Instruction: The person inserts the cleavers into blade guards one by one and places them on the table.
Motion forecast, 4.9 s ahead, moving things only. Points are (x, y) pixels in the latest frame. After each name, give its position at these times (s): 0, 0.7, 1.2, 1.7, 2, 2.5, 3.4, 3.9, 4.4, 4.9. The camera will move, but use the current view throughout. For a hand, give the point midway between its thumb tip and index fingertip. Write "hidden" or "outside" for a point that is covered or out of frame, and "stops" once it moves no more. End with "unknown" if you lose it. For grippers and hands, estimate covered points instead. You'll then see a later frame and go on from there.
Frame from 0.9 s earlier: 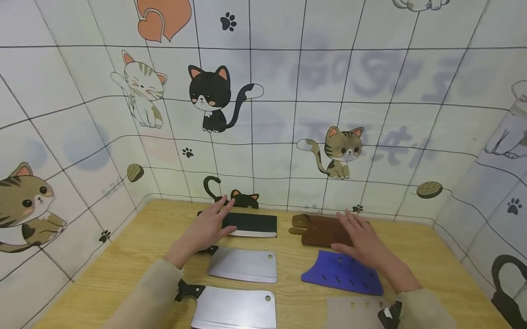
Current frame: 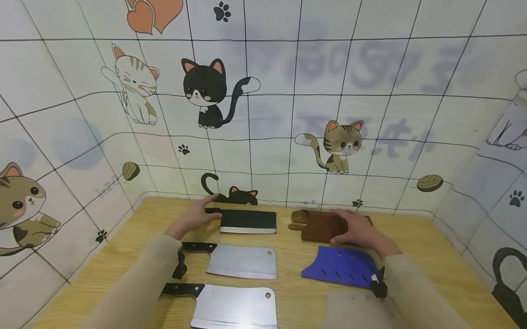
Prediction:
black-bladed cleaver: (236, 219) (236, 220) (236, 220) (237, 220) (239, 222) (247, 221) (263, 222) (269, 221) (275, 220) (275, 217)
brown leather sheath: (331, 227) (331, 227) (333, 229) (333, 229) (329, 228) (326, 226) (317, 227) (313, 227) (307, 227) (304, 225)
left hand: (223, 205) (219, 212) (219, 214) (218, 215) (221, 214) (228, 213) (245, 214) (251, 214) (259, 214) (268, 213)
right hand: (334, 226) (334, 229) (338, 232) (337, 233) (334, 230) (331, 229) (319, 229) (316, 228) (310, 228) (305, 227)

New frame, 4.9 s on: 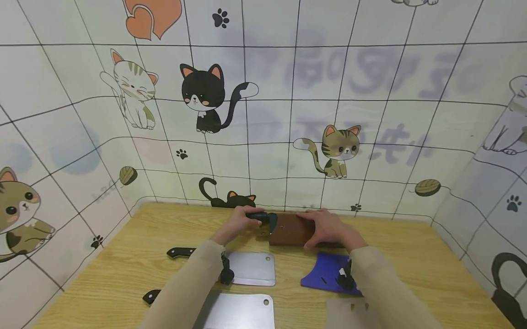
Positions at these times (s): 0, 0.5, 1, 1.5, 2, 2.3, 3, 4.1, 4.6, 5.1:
smaller steel cleaver with black handle: (233, 266) (233, 266) (233, 266) (233, 266) (233, 266) (233, 266) (233, 266) (228, 268) (232, 257) (247, 246)
blue plastic blade guard: (336, 273) (336, 273) (336, 273) (336, 273) (336, 273) (336, 273) (336, 273) (346, 279) (339, 273) (327, 271)
left hand: (266, 218) (266, 216) (266, 217) (262, 216) (238, 217) (217, 233) (198, 248) (199, 255) (201, 248) (215, 239)
right hand: (304, 231) (300, 229) (299, 230) (303, 228) (330, 237) (339, 256) (347, 272) (349, 276) (343, 269) (333, 267)

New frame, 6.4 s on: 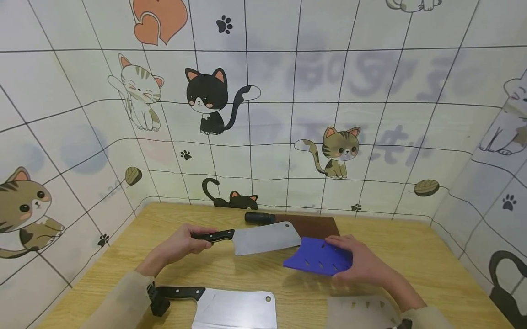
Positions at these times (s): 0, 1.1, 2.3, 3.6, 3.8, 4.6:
smaller steel cleaver with black handle: (252, 239) (251, 260) (260, 262) (280, 255) (280, 258) (284, 254)
blue plastic blade guard: (324, 257) (323, 269) (322, 271) (315, 260) (311, 265) (311, 261)
left hand: (218, 240) (219, 247) (229, 249) (251, 247) (249, 250) (259, 250)
right hand: (330, 259) (332, 268) (329, 270) (326, 261) (323, 266) (322, 263)

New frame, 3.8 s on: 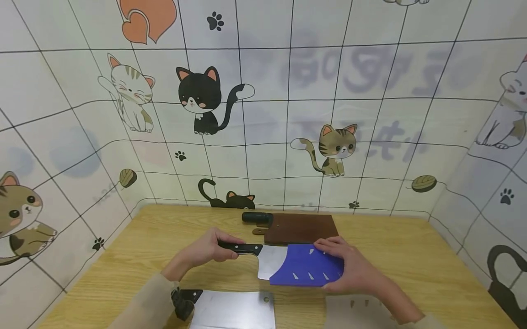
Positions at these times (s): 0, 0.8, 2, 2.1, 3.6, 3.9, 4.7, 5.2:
blue plastic blade guard: (309, 265) (308, 263) (307, 273) (307, 273) (311, 280) stops
larger steel cleaver with black handle: (218, 309) (218, 309) (218, 309) (218, 309) (218, 309) (218, 309) (218, 309) (218, 320)
left hand: (246, 251) (256, 250) (254, 258) (253, 259) (221, 255) (202, 272) (181, 304) (183, 305)
right hand: (320, 265) (320, 263) (317, 270) (316, 271) (334, 274) (355, 294) (359, 315) (365, 318)

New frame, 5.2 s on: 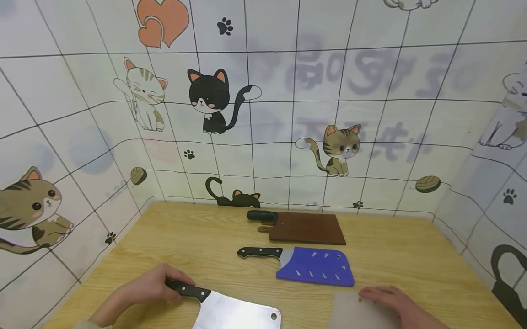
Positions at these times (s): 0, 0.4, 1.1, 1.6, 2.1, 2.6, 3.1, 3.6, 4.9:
larger steel cleaver with black handle: (224, 312) (230, 310) (250, 258) (251, 256) (254, 250) (255, 257) (249, 277) (262, 269) (273, 272)
translucent white blade guard: (363, 313) (359, 308) (335, 280) (329, 282) (327, 272) (330, 270) (325, 284) (322, 277) (315, 277)
left hand: (191, 295) (196, 290) (211, 253) (212, 254) (216, 252) (216, 253) (213, 262) (225, 257) (237, 260)
right hand: (367, 313) (370, 308) (345, 281) (337, 283) (338, 274) (342, 271) (336, 282) (333, 277) (328, 277)

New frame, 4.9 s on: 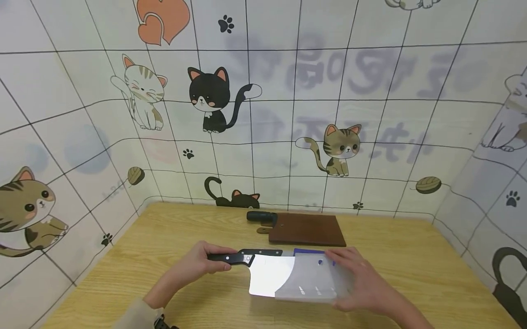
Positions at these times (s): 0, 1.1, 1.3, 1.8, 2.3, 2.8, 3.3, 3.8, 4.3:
larger steel cleaver with black handle: (273, 273) (283, 274) (283, 275) (288, 280) (291, 281) (292, 286) (293, 299) (294, 304) (293, 304)
translucent white blade guard: (317, 279) (311, 279) (311, 280) (310, 287) (313, 286) (313, 294) (315, 307) (315, 311) (315, 312)
left hand: (237, 262) (248, 264) (248, 266) (253, 269) (260, 272) (262, 278) (260, 291) (260, 296) (257, 297)
right hand: (330, 278) (325, 279) (325, 281) (323, 287) (325, 286) (325, 295) (328, 306) (328, 312) (328, 313)

